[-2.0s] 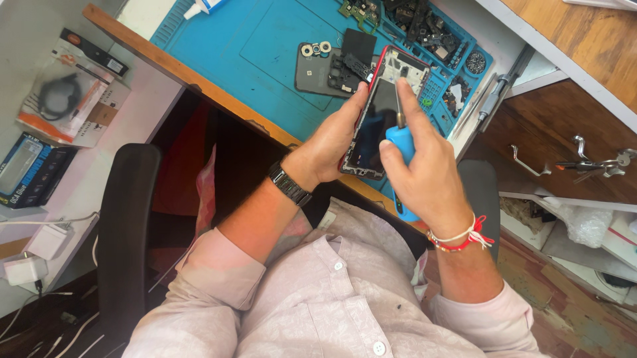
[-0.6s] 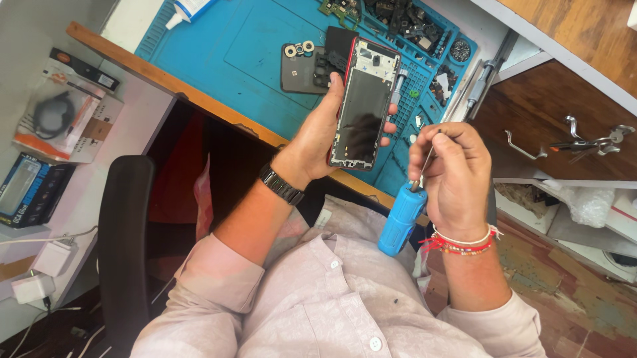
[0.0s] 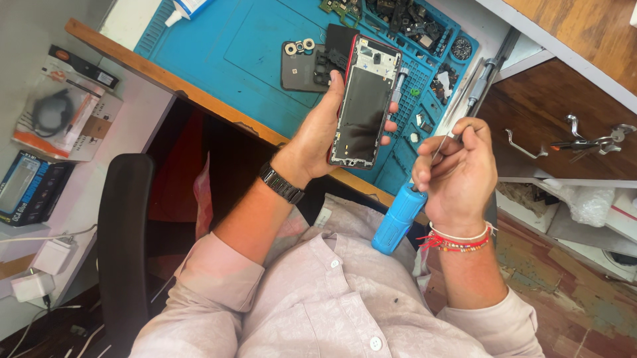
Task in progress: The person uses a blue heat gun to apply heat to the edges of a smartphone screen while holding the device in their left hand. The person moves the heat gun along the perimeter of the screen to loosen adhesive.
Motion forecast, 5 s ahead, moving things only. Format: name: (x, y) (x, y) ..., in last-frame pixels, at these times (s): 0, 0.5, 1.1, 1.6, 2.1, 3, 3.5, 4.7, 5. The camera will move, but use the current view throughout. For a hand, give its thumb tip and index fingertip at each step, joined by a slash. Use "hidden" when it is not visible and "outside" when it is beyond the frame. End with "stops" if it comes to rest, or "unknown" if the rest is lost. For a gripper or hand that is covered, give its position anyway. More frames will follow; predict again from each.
red-edged smartphone frame: (364, 102) (364, 102) (364, 102) (365, 106) (362, 135) stops
blue heat tool with thin metal tip: (407, 203) (439, 204) (418, 217) (384, 203) (412, 169) (406, 165) (408, 161) stops
left hand: (331, 70)/(389, 85) (330, 71)/(387, 85) (330, 70)/(388, 83) (339, 73)/(393, 82) (353, 83)/(399, 111) (356, 86)/(397, 114) (356, 84)/(398, 93) (356, 85)/(399, 109) (356, 85)/(399, 112)
right hand: (478, 129)/(460, 131) (514, 147)/(504, 152) (462, 150)/(454, 150) (377, 225)/(396, 165) (407, 189)/(405, 140) (401, 176)/(390, 128) (402, 171)/(390, 125) (401, 168)/(391, 121) (401, 168)/(393, 120)

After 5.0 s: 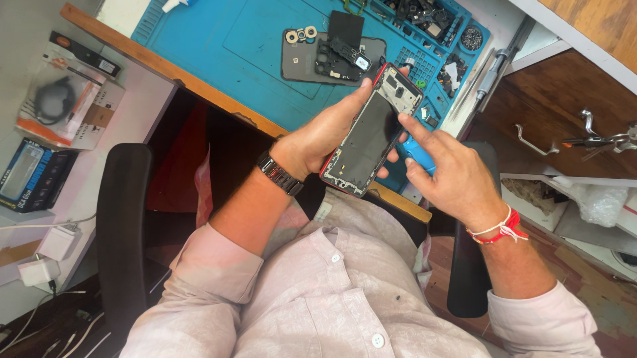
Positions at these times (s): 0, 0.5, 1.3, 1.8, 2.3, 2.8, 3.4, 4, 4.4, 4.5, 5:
left hand: (367, 77)/(410, 106) (367, 78)/(409, 110) (368, 78)/(409, 91) (371, 77)/(411, 112) (369, 76)/(410, 106) (370, 78)/(411, 111) (367, 77)/(412, 93) (370, 82)/(412, 107) (369, 80)/(412, 95) (371, 80)/(413, 98) (370, 79)/(412, 87)

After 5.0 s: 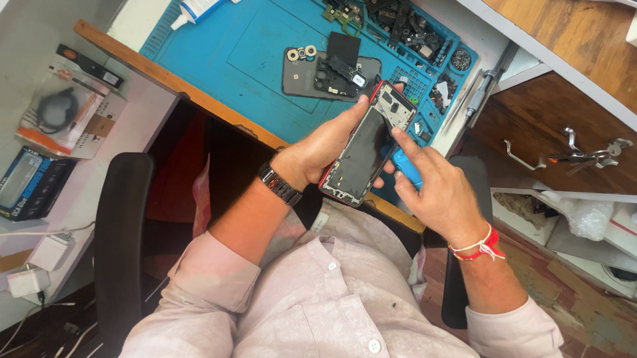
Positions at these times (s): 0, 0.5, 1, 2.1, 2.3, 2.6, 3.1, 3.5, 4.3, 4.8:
left hand: (365, 94)/(405, 101) (363, 94)/(404, 109) (363, 95)/(404, 107) (365, 95)/(405, 120) (365, 95)/(404, 126) (366, 95)/(404, 123) (366, 96)/(403, 124) (366, 95)/(406, 117) (369, 97)/(405, 123) (370, 97)/(404, 127)
right hand: (401, 178)/(397, 129) (399, 178)/(397, 128) (397, 176)/(396, 127) (400, 181)/(394, 133) (400, 180)/(395, 131) (400, 181)/(395, 133) (403, 177)/(401, 129) (404, 173)/(415, 125) (400, 176)/(398, 128) (399, 176)/(397, 128)

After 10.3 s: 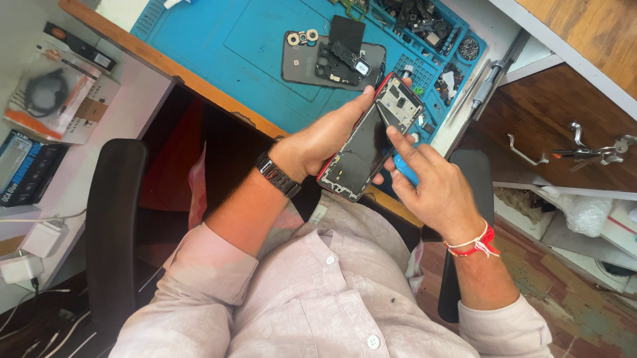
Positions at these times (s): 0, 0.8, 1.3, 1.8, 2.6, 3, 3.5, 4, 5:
red-edged smartphone frame: (368, 136) (370, 133) (367, 130) (365, 122) (361, 108) (358, 104) (356, 103) (359, 107) (366, 117)
blue heat tool with thin metal tip: (406, 168) (401, 174) (395, 182) (389, 182) (386, 181) (384, 192) (380, 196) (385, 207) (402, 212)
left hand: (370, 87)/(408, 116) (366, 82)/(406, 84) (361, 78)/(404, 82) (351, 71)/(392, 64) (333, 64)/(386, 70) (331, 61)/(383, 70) (326, 59)/(375, 58) (334, 62)/(387, 71) (351, 65)/(402, 83)
right hand: (396, 175)/(391, 128) (392, 183)/(383, 137) (386, 193)/(370, 147) (381, 192)/(364, 149) (376, 191)/(358, 144) (376, 205)/(355, 158) (372, 209)/(354, 162) (381, 225)/(349, 179) (396, 228)/(369, 187)

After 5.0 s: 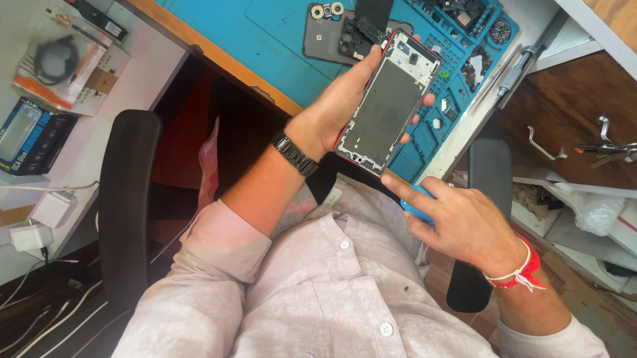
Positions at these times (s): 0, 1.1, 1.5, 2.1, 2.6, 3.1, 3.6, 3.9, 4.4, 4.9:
red-edged smartphone frame: (387, 102) (388, 103) (387, 103) (389, 104) (388, 106) (390, 105) (386, 103) (386, 98) (368, 80) (370, 84)
blue heat tool with thin metal tip: (418, 204) (429, 208) (424, 205) (416, 200) (413, 199) (410, 198) (434, 190) (438, 189) (411, 202) (409, 195)
left hand: (376, 44)/(429, 67) (381, 45)/(431, 71) (382, 44)/(431, 66) (383, 46)/(432, 72) (382, 48)/(432, 68) (381, 47)/(430, 54) (373, 45)/(425, 53) (367, 40)/(423, 49) (321, 36)/(364, 2) (325, 38)/(369, 6)
right hand: (410, 220)/(385, 176) (426, 227)/(391, 178) (420, 225)/(386, 179) (413, 220)/(379, 176) (411, 220)/(375, 176) (401, 209)/(387, 157) (425, 199)/(430, 143) (429, 199)/(438, 143) (402, 207)/(408, 150) (400, 200)/(406, 143)

